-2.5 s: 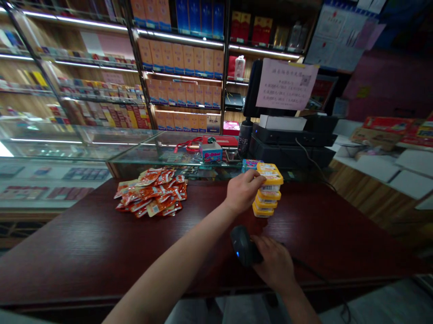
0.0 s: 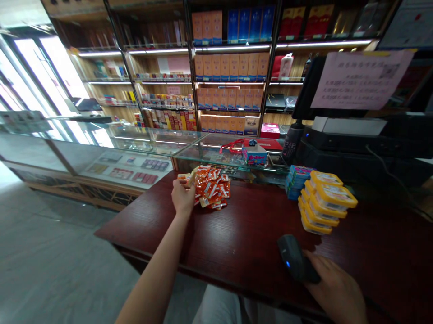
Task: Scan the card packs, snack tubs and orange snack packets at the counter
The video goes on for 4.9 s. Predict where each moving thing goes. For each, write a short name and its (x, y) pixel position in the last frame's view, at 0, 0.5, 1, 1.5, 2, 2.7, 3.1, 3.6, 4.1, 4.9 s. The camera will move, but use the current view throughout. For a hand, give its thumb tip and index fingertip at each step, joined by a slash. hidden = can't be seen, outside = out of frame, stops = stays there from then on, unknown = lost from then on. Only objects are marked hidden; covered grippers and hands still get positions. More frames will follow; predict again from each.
dark gray barcode scanner: (294, 258) (288, 246) (263, 237) (266, 239) (282, 241) (282, 245) (281, 246) (283, 250) (285, 249) (284, 219)
orange snack packet: (186, 181) (240, 207) (241, 208) (241, 208) (239, 211) (263, 197) (277, 188) stops
left hand: (193, 185)/(187, 182) (232, 200)/(230, 202) (233, 202)/(232, 205) (232, 202)/(232, 204) (230, 202)/(230, 205) (262, 211)/(261, 207) (272, 202)/(278, 195) (218, 195)/(220, 188) (207, 195)/(211, 190) (242, 208)/(243, 204)
right hand: (308, 272)/(302, 254) (294, 258)/(290, 247) (260, 249)/(259, 238) (262, 252)/(260, 238) (296, 255)/(288, 241) (297, 257)/(289, 242) (299, 258)/(289, 242) (297, 260)/(289, 246) (296, 261)/(290, 246) (277, 229)/(280, 227)

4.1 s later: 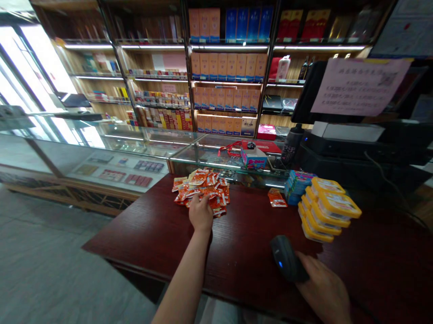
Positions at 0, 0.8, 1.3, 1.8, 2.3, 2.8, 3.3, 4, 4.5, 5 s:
dark gray barcode scanner: (287, 258) (288, 230) (289, 226) (283, 244) (282, 245) (283, 244) (285, 247) (284, 247) (284, 233) (281, 229)
orange snack packet: hidden (243, 198) (244, 199) (244, 199) (280, 195) (280, 198) stops
left hand: (206, 202)/(211, 197) (243, 217)/(244, 212) (243, 216)/(246, 212) (244, 216)/(245, 213) (279, 206)/(278, 204) (270, 209)/(275, 199) (226, 205)/(223, 197) (229, 208)/(236, 204) (242, 218)/(247, 215) (242, 218)/(247, 215)
right hand: (299, 272)/(292, 256) (282, 242)/(284, 238) (278, 234)/(283, 240) (294, 256)/(289, 244) (293, 256)/(288, 243) (294, 256)/(289, 243) (294, 258)/(291, 245) (295, 258)/(292, 244) (281, 244)/(281, 233) (271, 240)/(273, 235)

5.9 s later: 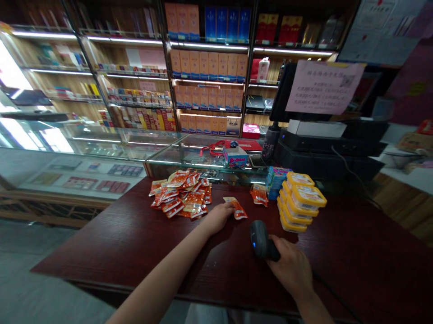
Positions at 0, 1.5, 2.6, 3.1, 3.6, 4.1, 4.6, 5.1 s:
dark gray barcode scanner: (262, 240) (262, 242) (262, 244) (262, 243) (253, 238) (251, 238) (261, 244) (261, 243)
orange snack packet: (235, 208) (245, 195) stops
orange snack packet: hidden hidden (206, 198) (208, 197) (209, 200) (209, 200) (219, 202) (236, 194)
left hand: (230, 213)/(239, 214) (203, 204)/(191, 198) (207, 200)/(206, 197) (208, 203)/(205, 200) (214, 206)/(208, 205) (214, 206)/(210, 203) (220, 211)/(216, 207) (239, 195)/(236, 194)
right hand: (272, 251)/(268, 239) (271, 253)/(268, 241) (272, 253)/(269, 240) (272, 252)/(268, 240) (247, 252)/(248, 240) (244, 254)/(244, 241) (272, 254)/(267, 242) (272, 254)/(267, 242)

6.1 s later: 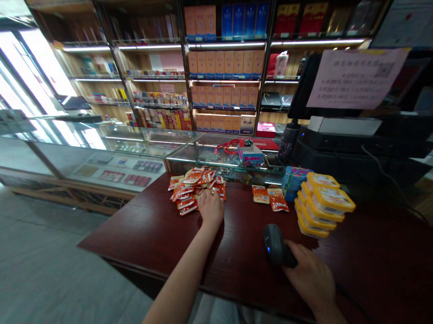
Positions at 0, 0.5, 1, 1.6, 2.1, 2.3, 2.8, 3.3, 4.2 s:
dark gray barcode scanner: (276, 246) (277, 245) (277, 246) (277, 244) (271, 231) (271, 230) (271, 234) (275, 241) (274, 243)
orange snack packet: hidden (221, 204) (224, 204) (230, 206) (231, 198) (230, 198) (230, 198) (242, 197) (260, 190)
left hand: (222, 200)/(218, 197) (220, 204)/(211, 201) (225, 209)/(214, 201) (231, 210)/(224, 202) (236, 207)/(230, 199) (234, 207)/(230, 199) (236, 207)/(231, 199) (243, 204)/(240, 201) (236, 202)/(238, 197)
right hand: (288, 256)/(283, 244) (290, 257)/(284, 244) (290, 258)/(284, 244) (289, 256)/(283, 242) (264, 243)/(265, 229) (260, 242)/(263, 234) (270, 249)/(270, 236) (286, 252)/(281, 239) (286, 255)/(281, 241)

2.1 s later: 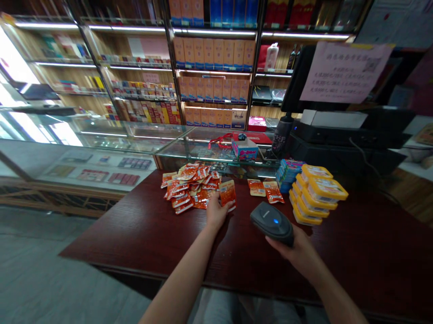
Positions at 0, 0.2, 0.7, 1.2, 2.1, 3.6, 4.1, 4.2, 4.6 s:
dark gray barcode scanner: (272, 223) (271, 222) (270, 226) (273, 232) (272, 234) (273, 235) (272, 230) (269, 224) (262, 221)
orange snack packet: (227, 193) (226, 193) (227, 193) (239, 192) (256, 184) stops
left hand: (233, 202)/(227, 194) (232, 202)/(227, 194) (234, 201)/(228, 195) (241, 198)/(237, 196) (233, 197)/(234, 192) (224, 202)/(220, 197) (231, 198)/(224, 195) stops
right hand: (266, 235)/(265, 222) (262, 235)/(263, 226) (271, 240)/(270, 228) (284, 241)/(278, 230) (284, 244)/(279, 231) (284, 245)/(279, 232) (279, 242)/(275, 228) (269, 238)/(267, 227) (257, 233)/(255, 227)

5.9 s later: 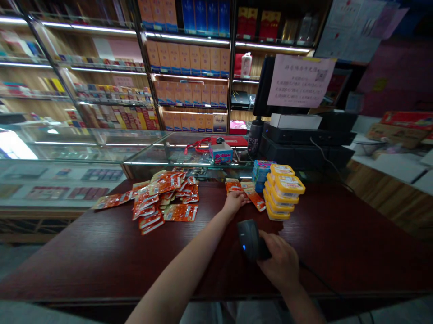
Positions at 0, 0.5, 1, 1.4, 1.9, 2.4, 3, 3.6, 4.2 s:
dark gray barcode scanner: (251, 240) (251, 241) (251, 242) (248, 241) (240, 238) (241, 241) (252, 245) (253, 246) (242, 246)
orange snack packet: (181, 212) (181, 212) (193, 223) (199, 205) (199, 205) (198, 205) (232, 212) (240, 214) (240, 214)
left hand: (247, 196)/(248, 194) (198, 209)/(203, 205) (193, 224)/(191, 216) (198, 203)/(195, 199) (198, 206)/(196, 201) (198, 204)/(196, 203) (229, 209)/(228, 212) (226, 207)/(227, 203) (160, 190)/(152, 188)
right hand: (263, 248)/(257, 233) (261, 249)/(257, 235) (261, 248)/(257, 236) (257, 251)/(252, 237) (237, 254)/(236, 237) (243, 255)/(242, 242) (262, 252)/(258, 239) (264, 254)/(258, 241) (252, 253)/(246, 241)

